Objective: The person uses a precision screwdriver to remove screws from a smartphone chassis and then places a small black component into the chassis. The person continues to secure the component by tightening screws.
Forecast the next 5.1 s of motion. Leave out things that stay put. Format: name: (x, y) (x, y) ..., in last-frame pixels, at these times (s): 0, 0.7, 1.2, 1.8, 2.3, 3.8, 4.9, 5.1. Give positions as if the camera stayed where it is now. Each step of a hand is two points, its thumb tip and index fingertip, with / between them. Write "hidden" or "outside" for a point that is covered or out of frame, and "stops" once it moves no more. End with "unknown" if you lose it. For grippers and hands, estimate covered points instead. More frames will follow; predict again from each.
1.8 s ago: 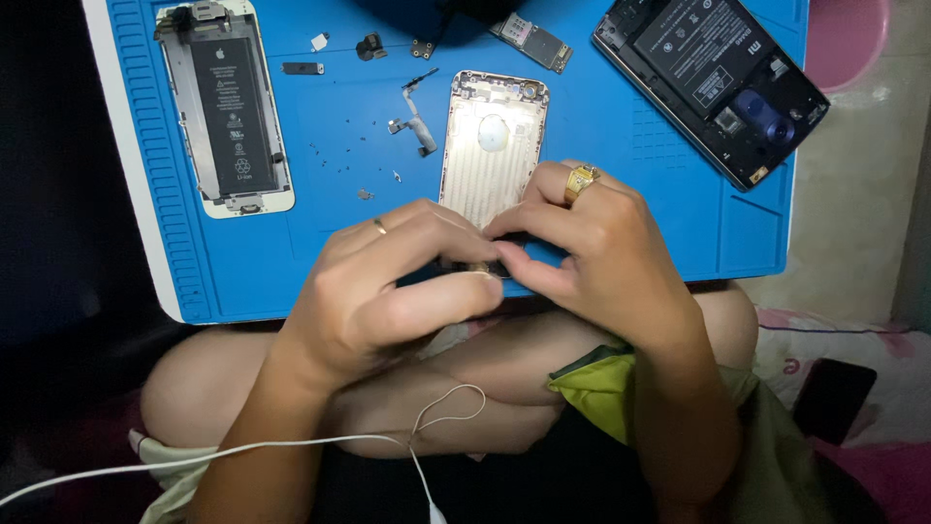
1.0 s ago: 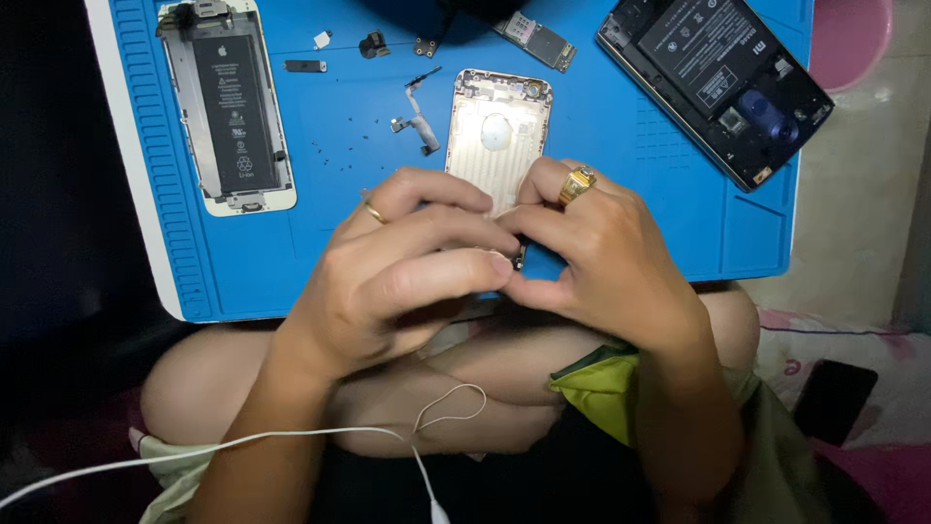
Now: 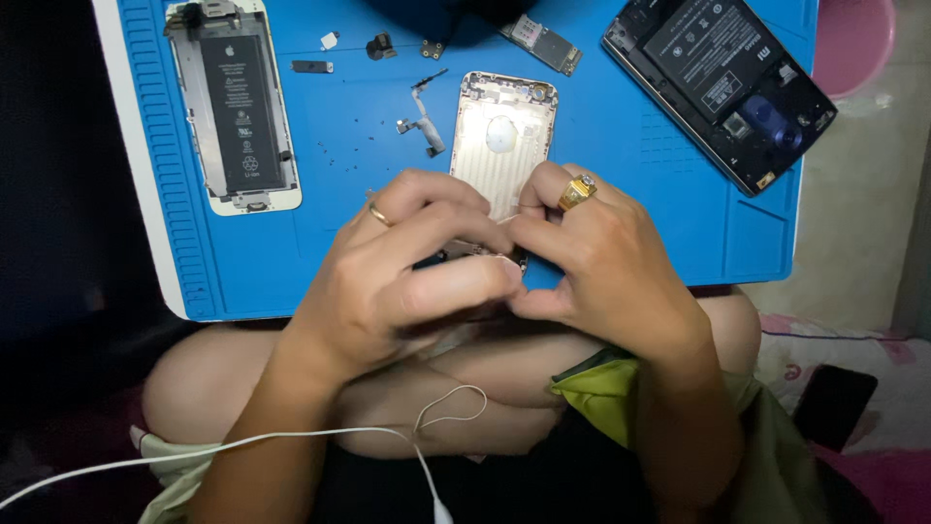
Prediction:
gold precision screwdriver: (506, 259) (270, 115) (259, 102) (412, 180) (415, 181) (420, 186) (492, 268) (505, 282)
left hand: (510, 284)/(512, 273) (306, 123)/(188, 101) (268, 101)/(167, 83) (413, 181)/(329, 147) (414, 181)/(336, 147) (424, 188)/(341, 156) (509, 292)/(480, 268) (515, 306)/(507, 293)
right hand: (512, 284)/(528, 249) (488, 278)/(480, 253) (486, 284)/(493, 243) (491, 227)/(506, 208) (493, 223)/(511, 224) (486, 242)/(509, 217) (528, 228)/(508, 226) (529, 226)/(510, 228)

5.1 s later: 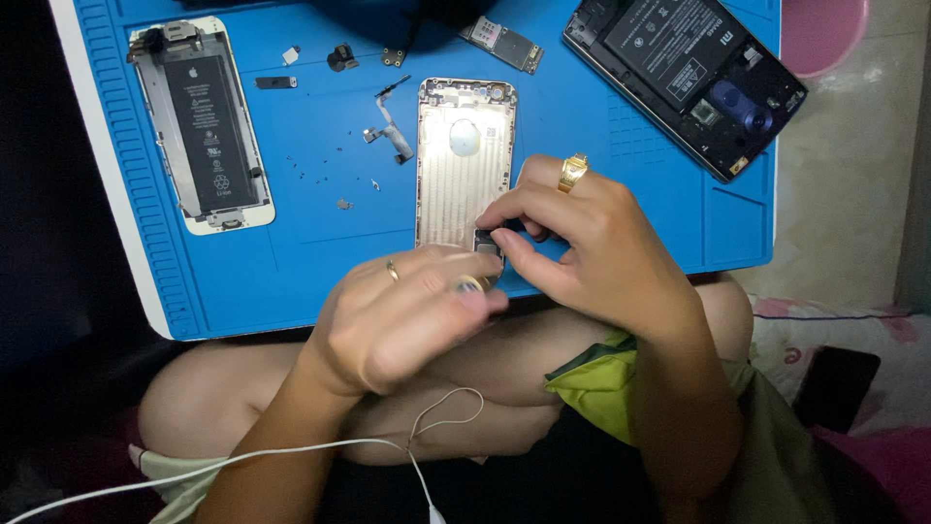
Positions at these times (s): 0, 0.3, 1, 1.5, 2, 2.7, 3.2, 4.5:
gold precision screwdriver: (477, 284) (510, 308) (523, 306) (522, 303) (191, 181) (175, 151) (145, 140) (267, 182)
left hand: (491, 308)/(477, 295) (497, 301)/(525, 314) (544, 299)/(557, 322) (537, 292)/(550, 325) (218, 189)/(102, 181) (205, 143)/(116, 108) (157, 119)/(23, 103) (273, 165)/(155, 151)
right hand: (503, 226)/(484, 229) (500, 228)/(485, 227) (490, 230)/(487, 235) (493, 227)/(485, 233) (476, 262)/(471, 238) (470, 273)/(481, 244) (477, 275)/(476, 240) (465, 234)/(468, 211)

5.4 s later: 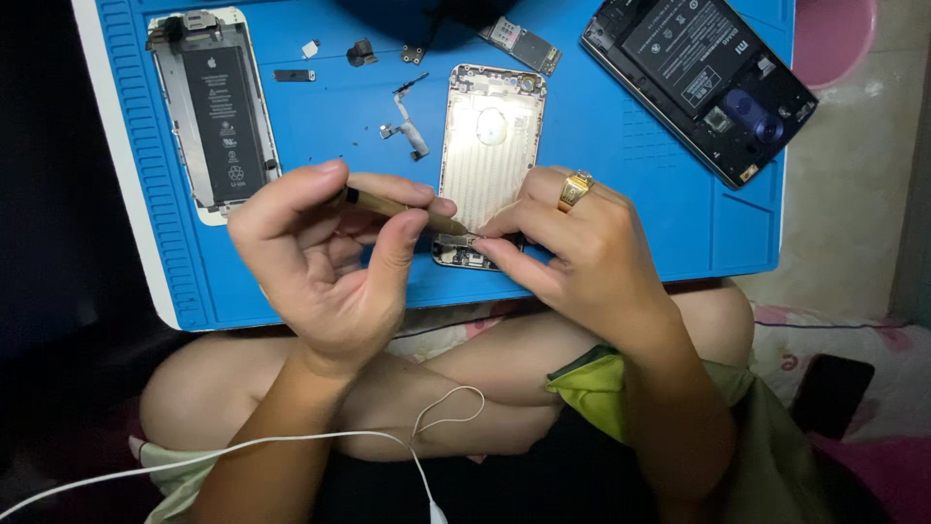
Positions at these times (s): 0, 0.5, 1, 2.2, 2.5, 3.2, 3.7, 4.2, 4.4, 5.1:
gold precision screwdriver: (407, 213) (410, 218) (435, 245) (473, 281) (461, 271) (473, 274) (472, 265) (490, 262) (490, 245) (191, 108)
left hand: (416, 210)/(333, 180) (417, 219)/(340, 187) (459, 261)/(414, 244) (469, 299)/(495, 295) (463, 300)/(475, 286) (477, 295)/(481, 289) (492, 301)/(484, 279) (476, 305)/(509, 276) (485, 265)/(504, 247) (214, 113)/(45, 40)
right hand: (472, 235)/(496, 240) (468, 252)/(489, 224) (487, 232)/(491, 235) (496, 229)/(494, 241) (492, 227)/(491, 240) (489, 230)/(489, 238) (491, 227)/(489, 237) (489, 231)/(492, 239) (482, 237)/(490, 237) (479, 243)/(487, 239)

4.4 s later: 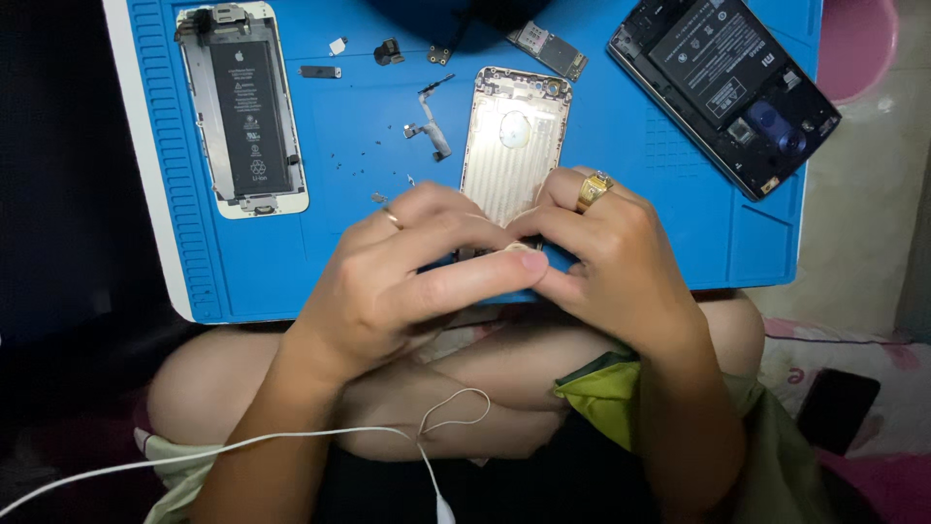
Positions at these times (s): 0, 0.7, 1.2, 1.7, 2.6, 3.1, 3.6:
gold precision screwdriver: (518, 249) (225, 101) (237, 96) (310, 140) (431, 208) (440, 213) (444, 223)
left hand: (510, 269)/(533, 251) (245, 107)/(89, 28) (259, 104)/(148, 29) (343, 149)/(201, 80) (464, 225)/(364, 168) (473, 235)/(376, 181) (475, 249)/(406, 191)
right hand: (503, 240)/(510, 241) (499, 246)/(508, 242) (503, 238)/(510, 242) (501, 232)/(505, 230) (492, 243)/(509, 243) (491, 240)/(518, 246) (525, 227)/(515, 232)

